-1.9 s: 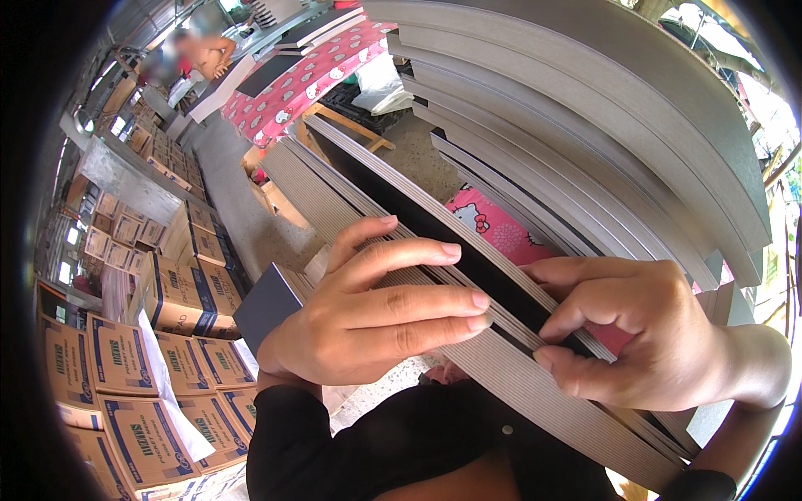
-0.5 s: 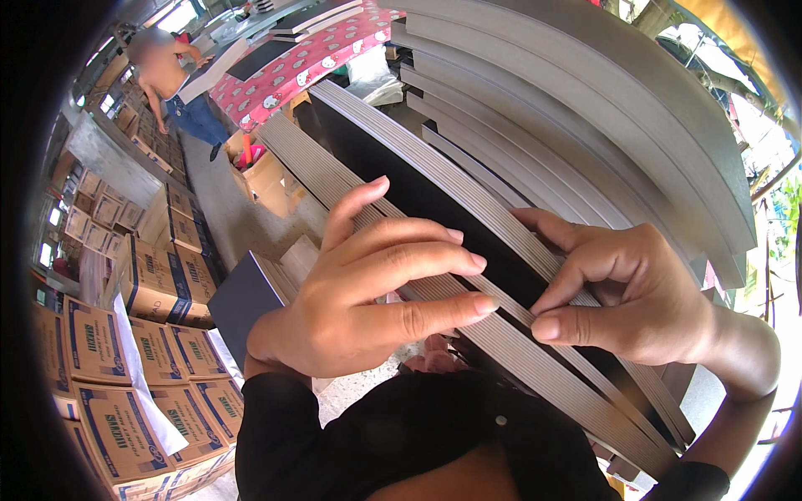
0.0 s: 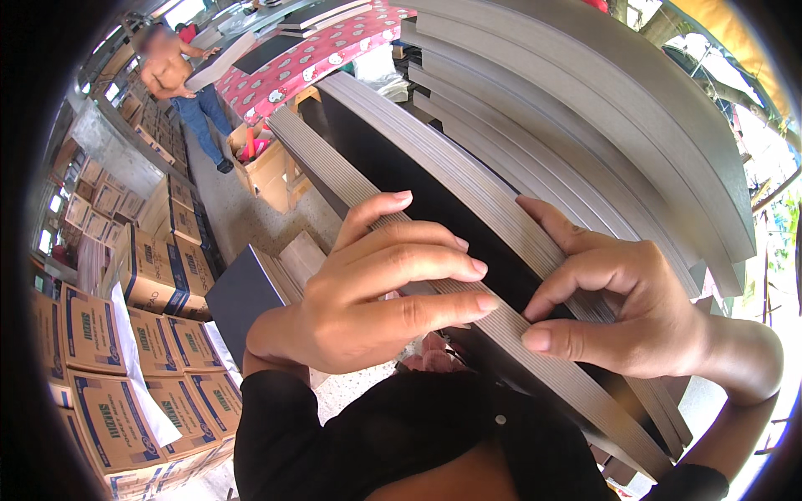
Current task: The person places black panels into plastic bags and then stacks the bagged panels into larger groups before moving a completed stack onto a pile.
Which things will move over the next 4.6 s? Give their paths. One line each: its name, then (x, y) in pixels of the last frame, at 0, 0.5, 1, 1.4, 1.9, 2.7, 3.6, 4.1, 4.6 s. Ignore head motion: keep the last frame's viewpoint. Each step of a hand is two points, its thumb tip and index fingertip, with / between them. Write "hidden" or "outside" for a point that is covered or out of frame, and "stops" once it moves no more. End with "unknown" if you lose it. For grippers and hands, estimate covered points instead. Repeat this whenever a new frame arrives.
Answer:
stack of black panels with grey edges: (495, 263) (492, 254) (487, 244) (487, 246) (468, 224) (542, 288) (539, 275) (522, 273) (515, 262)
thin bunch of black panels: hidden hidden hidden (521, 384) (500, 346) (407, 335) (667, 393) (711, 394) (710, 397)
left hand: (450, 317)/(480, 307) (445, 322)/(472, 316) (457, 319)/(471, 316) (448, 331)/(464, 333) (440, 331)/(476, 293) (487, 249)/(516, 186) (490, 198)/(522, 131) (476, 208)/(518, 144) (362, 156)/(261, 66)
right hand: (538, 353)/(537, 325) (536, 344)/(531, 309) (519, 371)/(519, 335) (505, 378)/(509, 351) (550, 364)/(536, 367) (483, 478)/(507, 475) unknown

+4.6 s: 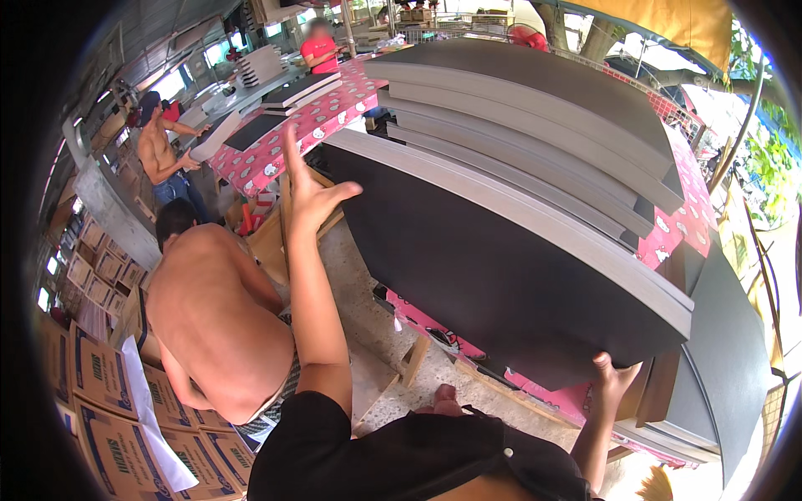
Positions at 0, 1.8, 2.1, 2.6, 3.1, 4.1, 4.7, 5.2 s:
stack of black panels with grey edges: (495, 263) (550, 93) (561, 90) (561, 76) (553, 69) stops
left hand: (364, 187)/(288, 125) (432, 35)/(416, 37) (391, 25)/(392, 41) (383, 33)/(364, 30) (439, 201)/(448, 211) (453, 203)/(455, 212) (447, 208)/(447, 212) (429, 120)/(411, 135)
right hand: (594, 354)/(634, 327) (679, 84)/(668, 99) (686, 115)/(675, 133) (678, 112)/(674, 128) (688, 131)/(687, 135) (433, 213)/(416, 185) (437, 203)/(421, 178) (443, 207)/(429, 184)

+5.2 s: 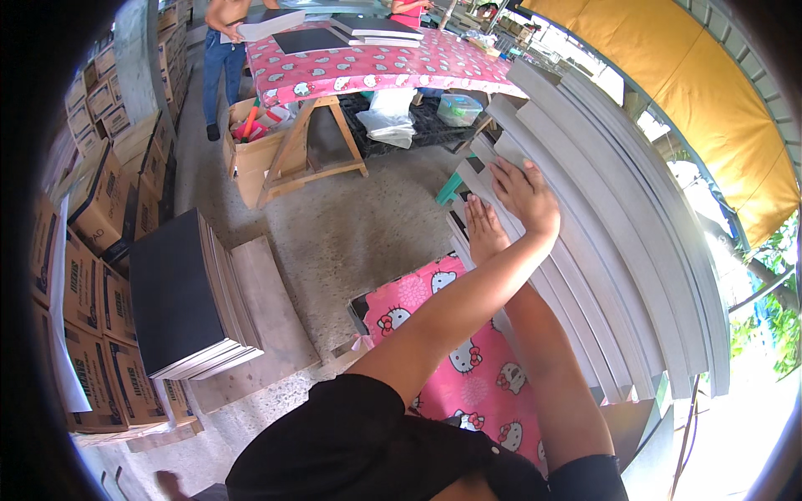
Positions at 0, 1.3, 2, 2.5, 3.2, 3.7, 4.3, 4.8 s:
thin bunch of black panels: (654, 464) (654, 464) (621, 494) (621, 493) (604, 486) (561, 495) (551, 458) (462, 371)
stack of black panels with grey edges: (625, 478) (625, 478) (625, 478) outside outside outside (581, 474) (502, 350)
left hand: (530, 162)/(496, 160) (540, 192)/(503, 167) (605, 486)/(609, 451) (615, 484)/(613, 476) (627, 449)/(606, 451) (623, 483)/(606, 439) (512, 418)/(559, 364) (407, 227)/(434, 186)
right hand: (471, 245)/(471, 215) (632, 410)/(645, 369) outside outside outside outside outside outside

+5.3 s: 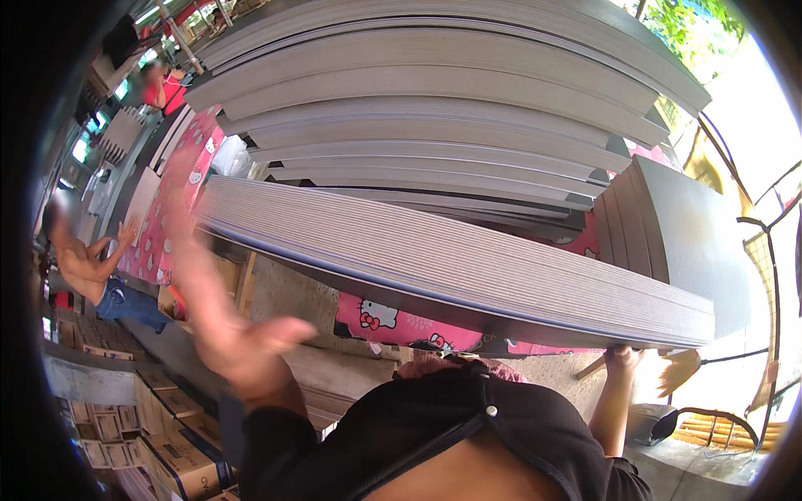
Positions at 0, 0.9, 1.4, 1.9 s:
thin bunch of black panels: (445, 307) (453, 309) (466, 292) (460, 296)
stack of black panels with grey edges: (451, 269) (465, 278) stops
left hand: (341, 318)/(188, 151) (399, 287)/(452, 228) (414, 268)/(462, 222) (400, 273)/(451, 225)
right hand: (614, 349)/(633, 313) (534, 252)/(533, 239) (544, 238)/(534, 221) (533, 234)/(525, 221)

